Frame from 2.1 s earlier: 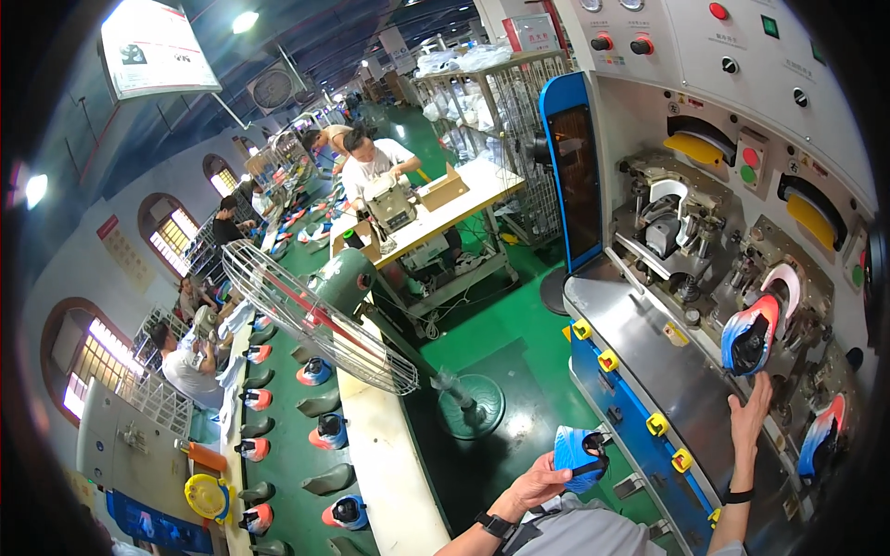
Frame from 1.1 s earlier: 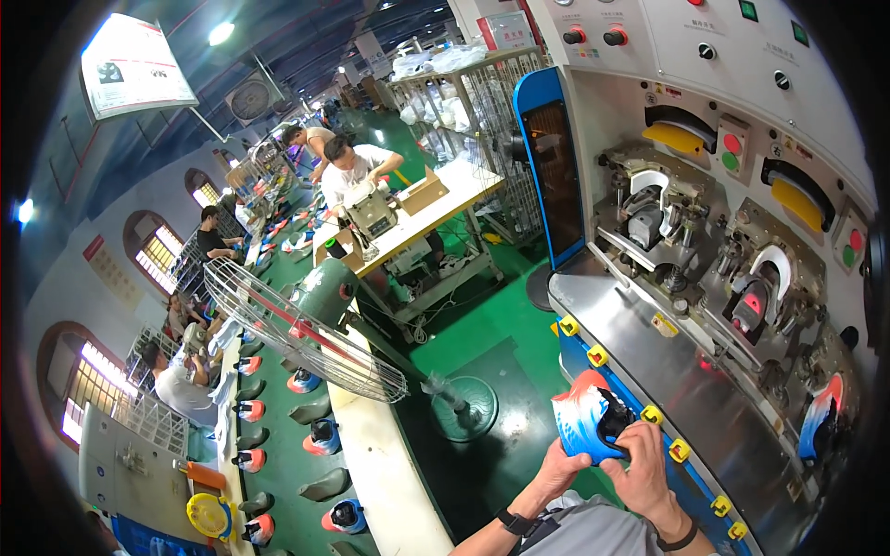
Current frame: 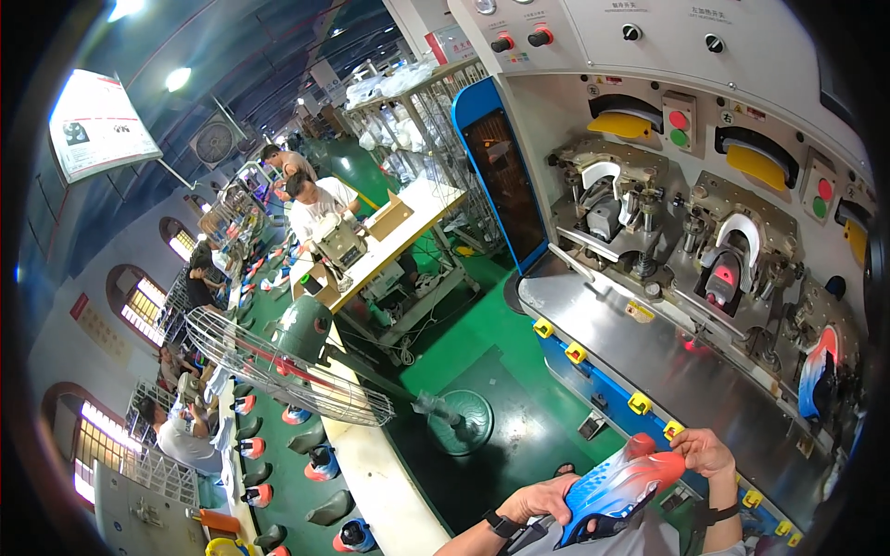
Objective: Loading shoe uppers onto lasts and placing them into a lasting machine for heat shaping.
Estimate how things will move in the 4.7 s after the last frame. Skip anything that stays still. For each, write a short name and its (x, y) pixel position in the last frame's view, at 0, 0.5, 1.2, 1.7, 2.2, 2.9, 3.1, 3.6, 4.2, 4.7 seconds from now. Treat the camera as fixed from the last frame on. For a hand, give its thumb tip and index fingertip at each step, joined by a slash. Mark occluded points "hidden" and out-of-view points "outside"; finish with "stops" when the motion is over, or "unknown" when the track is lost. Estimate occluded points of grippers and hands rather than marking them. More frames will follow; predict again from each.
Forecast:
blue and coral shoe upper: (619, 491) (622, 503) (598, 453) (627, 447) (722, 442) hidden hidden hidden hidden hidden
blue and coral shoe upper: (819, 373) (819, 373) (829, 384) (823, 402) (769, 473) (760, 501) (773, 497) (781, 497) (786, 499) (788, 503)
left hand: (562, 523)/(611, 503) (573, 528)/(613, 511) (605, 493)/(617, 485) (620, 469)/(624, 461) (715, 479)/(726, 460) (734, 504)/(729, 500) (748, 501)/(739, 501) (758, 490)/(751, 491) (769, 483)/(750, 498) (774, 486)/(760, 496)
right hand: (688, 461)/(674, 444) (682, 478)/(674, 463) (800, 426)/(816, 417) (792, 438)/(806, 426) (728, 521)/(746, 510) unknown

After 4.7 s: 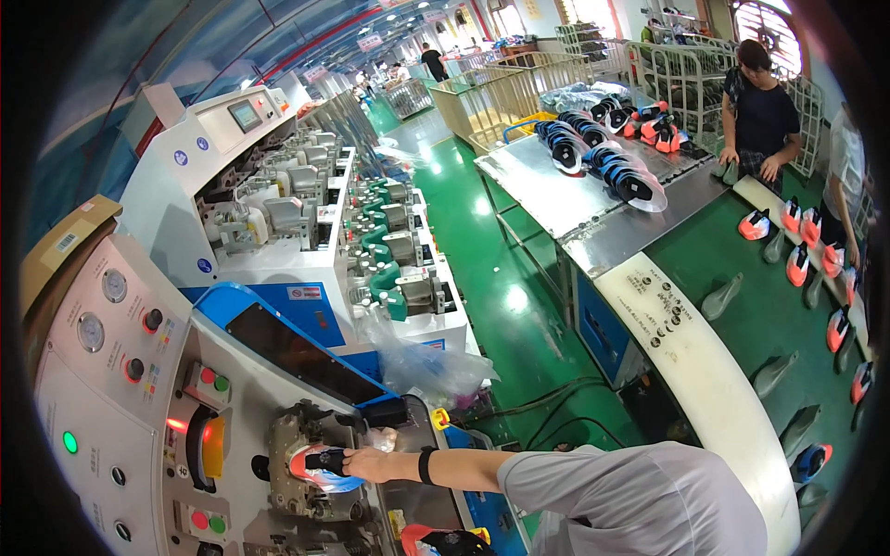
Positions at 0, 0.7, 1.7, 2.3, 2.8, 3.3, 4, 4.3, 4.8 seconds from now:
blue and coral shoe upper: hidden hidden hidden hidden hidden hidden (688, 281) (678, 285) (664, 287)
blue and coral shoe upper: hidden hidden hidden hidden hidden hidden (705, 303) (695, 301) (687, 296)
blue and coral shoe upper: (442, 542) hidden hidden (707, 317) (695, 313) (713, 317) (767, 340) (758, 353) (758, 353)
blue and coral shoe upper: (328, 468) (355, 472) (614, 369) (804, 402) (794, 415) (794, 406) stops
left hand: outside outside (556, 413)/(546, 402) (705, 320)/(695, 306) (685, 292)/(687, 298) (704, 313)/(701, 305) (699, 310)/(689, 300) (690, 307)/(681, 302) (667, 294)/(668, 302)
right hand: (362, 476)/(352, 474) (394, 490)/(384, 485) (643, 404)/(645, 388) (785, 431)/(794, 415) (766, 442)/(785, 431) (738, 361)/(748, 341) (753, 365)/(763, 361) (716, 348)/(726, 345) (698, 325)/(705, 310)

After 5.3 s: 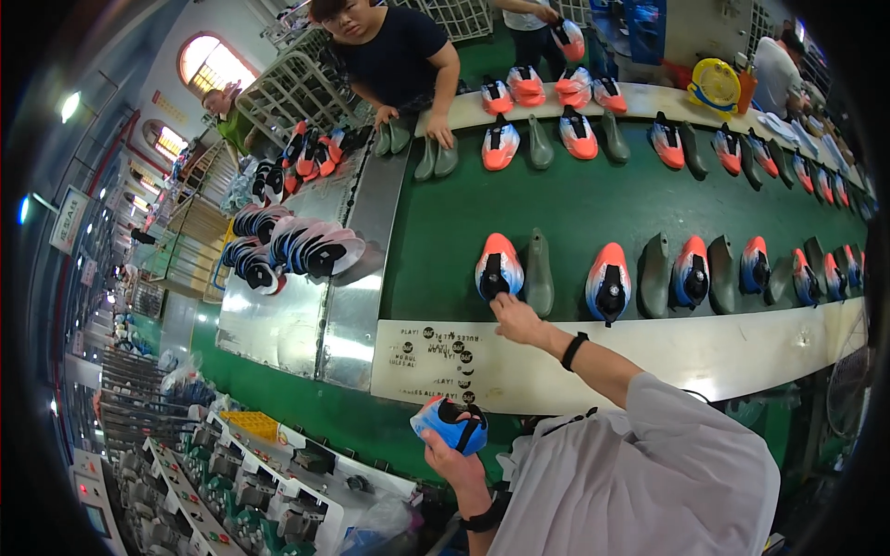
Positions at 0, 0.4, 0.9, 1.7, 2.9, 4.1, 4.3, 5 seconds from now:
blue and coral shoe upper: (451, 424) (473, 405) (481, 406) (379, 294) (411, 275) stops
left hand: (421, 430)/(442, 409) (423, 438)/(456, 435) (437, 438)/(455, 433) (400, 488)/(406, 481) (356, 483)/(362, 479) (270, 346)/(278, 350) (265, 310)/(267, 312) (289, 268)/(276, 252)
right hand: (499, 326)/(498, 306) (488, 364)/(485, 358) (512, 333)/(516, 326) (392, 321)/(383, 309) (428, 362)/(420, 349) (431, 368)/(421, 356) (421, 363)/(416, 349) (319, 269)/(335, 269)

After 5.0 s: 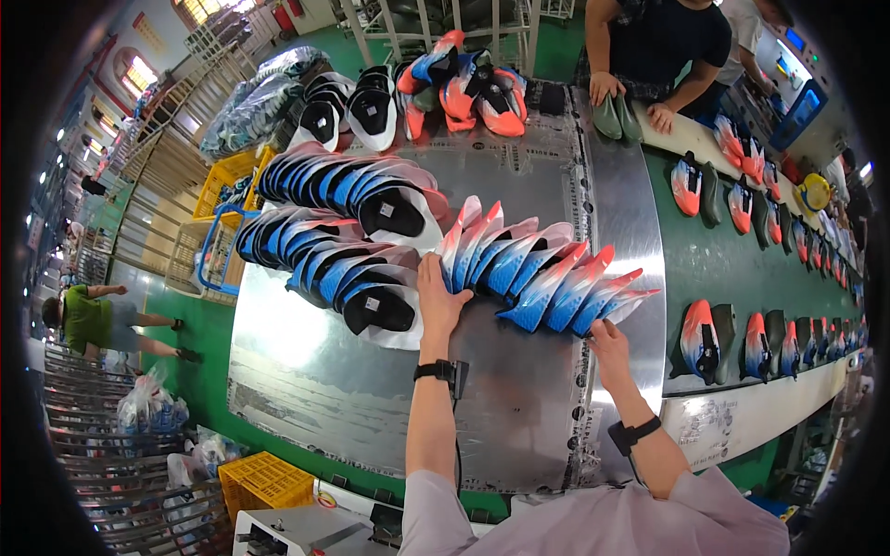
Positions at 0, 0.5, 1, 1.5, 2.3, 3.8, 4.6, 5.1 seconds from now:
nested stack of shoe uppers: (531, 272) (545, 283) (546, 285) (548, 285) (558, 312) (590, 541) outside outside
left hand: (471, 296)/(440, 260) (478, 312)/(457, 280) (470, 306)/(450, 276) (468, 304)/(436, 262) (514, 334)/(475, 309) outside outside outside
right hand: (595, 323)/(595, 317) (585, 338)/(587, 338) (584, 332)/(580, 326) (588, 329)/(584, 322) (567, 353)/(576, 336) (623, 535)/(604, 524) (684, 537)/(664, 542) (705, 555)/outside

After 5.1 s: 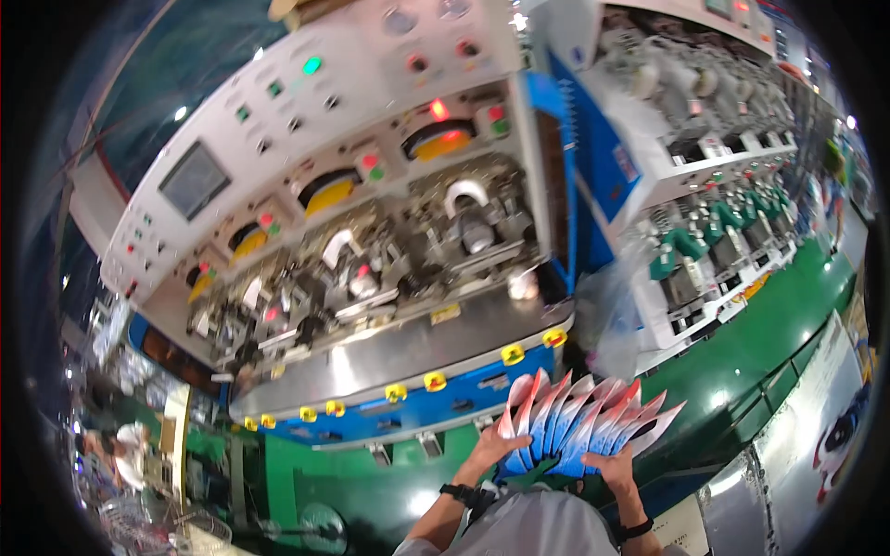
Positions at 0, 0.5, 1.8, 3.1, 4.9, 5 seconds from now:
nested stack of shoe uppers: (577, 421) (483, 420) (357, 391) (382, 381) stops
blue and coral shoe upper: hidden hidden hidden (246, 374) (189, 284) (189, 284)
left hand: (532, 439)/(512, 416) (400, 442)/(393, 426) (287, 391)/(283, 386) (218, 396)/(237, 383) (171, 394)/(183, 384) (172, 393)/(183, 384)
right hand: (585, 458)/(596, 432) (447, 444)/(455, 422) (306, 399)/(318, 379) (261, 380)/(258, 377) (222, 269)/(232, 272) (225, 267)/(234, 269)

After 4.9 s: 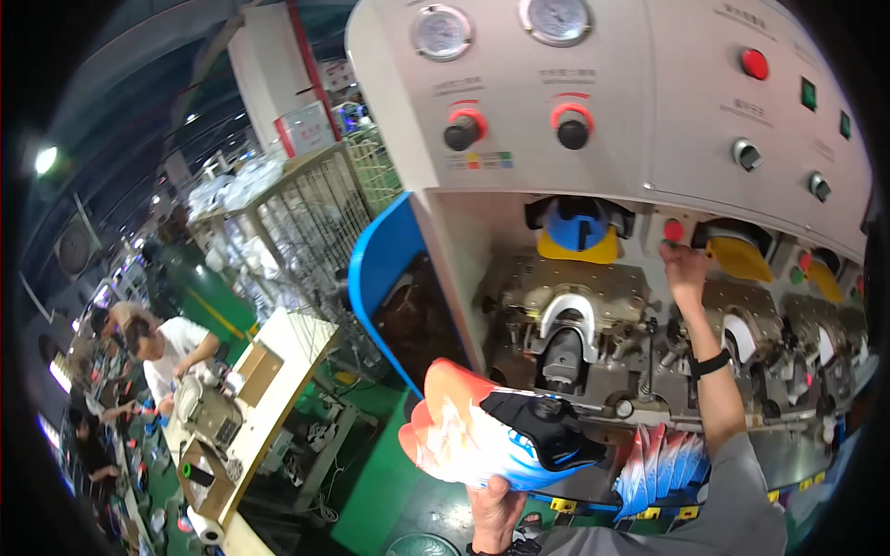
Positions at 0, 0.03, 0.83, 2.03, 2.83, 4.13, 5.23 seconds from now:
blue and coral shoe upper: (508, 424) (508, 423) (617, 377) (740, 242) stops
blue and coral shoe upper: hidden hidden (533, 436) (580, 463) (760, 445) (833, 269) (833, 269)
blue and coral shoe upper: hidden hidden hidden hidden (693, 459) (773, 474) hidden
left hand: (487, 488)/(480, 439) (489, 485)/(481, 437) (501, 470)/(527, 425) (537, 494)/(531, 455) (696, 496)/(701, 444) (785, 494)/(761, 472) (823, 454)/(816, 451)
right hand: (659, 249)/(664, 263) (660, 247)/(665, 259) (702, 435)/(717, 416) (781, 268)/(774, 285) (787, 478)/(804, 468) (843, 281)/(837, 293) unknown

